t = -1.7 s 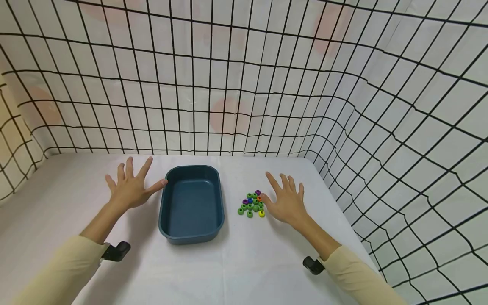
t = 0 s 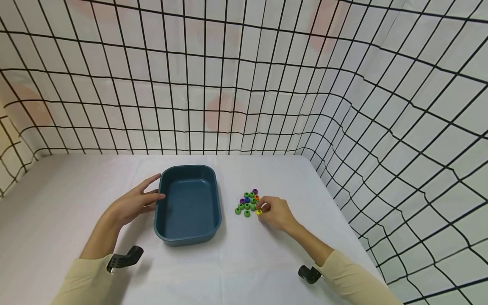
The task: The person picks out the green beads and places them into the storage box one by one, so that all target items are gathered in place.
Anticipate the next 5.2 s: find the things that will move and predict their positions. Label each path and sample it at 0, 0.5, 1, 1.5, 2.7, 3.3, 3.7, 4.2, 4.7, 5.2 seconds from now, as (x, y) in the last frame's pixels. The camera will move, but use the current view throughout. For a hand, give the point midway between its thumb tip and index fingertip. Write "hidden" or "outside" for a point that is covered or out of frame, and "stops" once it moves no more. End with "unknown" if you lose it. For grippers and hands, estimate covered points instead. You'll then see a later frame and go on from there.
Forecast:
yellow bead: (258, 212) (259, 212) (256, 211) (248, 201) (212, 185) (213, 185) (214, 186) (182, 196) stops
right hand: (261, 213) (261, 213) (259, 212) (251, 202) (216, 186) (215, 186) (216, 186) (215, 186) (216, 185) (225, 185)

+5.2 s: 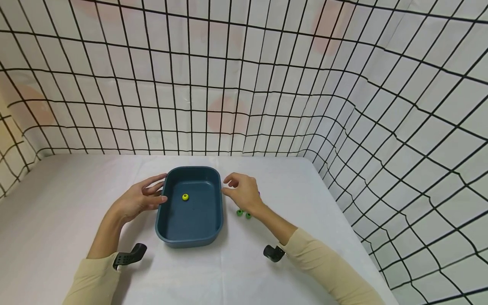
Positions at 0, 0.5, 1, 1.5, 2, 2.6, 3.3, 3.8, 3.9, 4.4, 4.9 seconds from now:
green bead: (249, 215) (249, 215) (249, 215) (249, 215) (249, 215) (249, 215) (241, 199) (231, 190) (229, 189) (218, 186) (213, 185)
right hand: (227, 186) (241, 191) (249, 204) (250, 213) (252, 216) (251, 217) (244, 199) (234, 190) (233, 190) (220, 187) (213, 187)

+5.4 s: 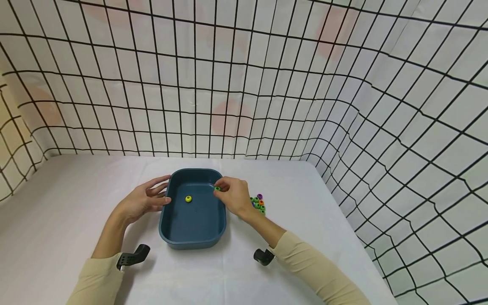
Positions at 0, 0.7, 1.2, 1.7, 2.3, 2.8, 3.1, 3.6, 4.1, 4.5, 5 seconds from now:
green bead: (218, 188) (219, 188) (216, 215) stops
right hand: (218, 189) (220, 189) (220, 189) (220, 188) (234, 189) (252, 193) (259, 199) (265, 207) (266, 211) stops

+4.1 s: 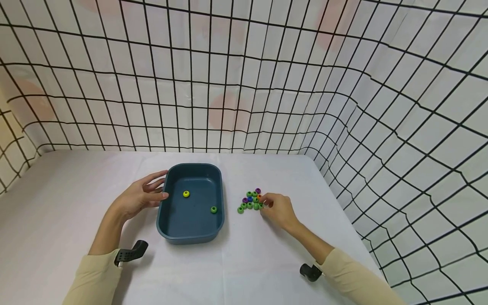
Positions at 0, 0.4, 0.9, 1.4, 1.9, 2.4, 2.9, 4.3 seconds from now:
green bead: (262, 206) (261, 206) (261, 206) (261, 202) (250, 193) (234, 186) (223, 187) (186, 209)
right hand: (264, 206) (264, 207) (263, 208) (264, 202) (252, 192) (236, 187) (226, 187) (221, 191)

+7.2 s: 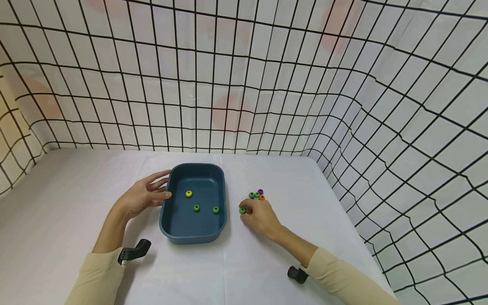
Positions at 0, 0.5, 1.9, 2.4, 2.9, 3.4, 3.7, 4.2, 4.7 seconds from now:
green bead: (242, 210) (242, 211) (227, 190) (220, 193) (221, 194) (213, 194) stops
right hand: (244, 212) (245, 213) (230, 189) (223, 191) (222, 191) (222, 191) (223, 190) (229, 188) (245, 191)

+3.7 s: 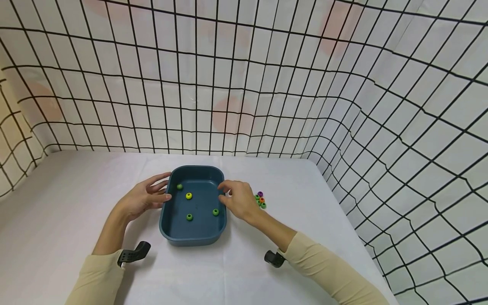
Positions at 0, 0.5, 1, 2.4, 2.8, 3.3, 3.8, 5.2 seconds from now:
green bead: hidden hidden hidden (258, 208) (258, 208) (258, 208) (258, 209) (234, 187)
right hand: (223, 192) (229, 190) (245, 192) (261, 207) (260, 209) (260, 210) (260, 210) (236, 188)

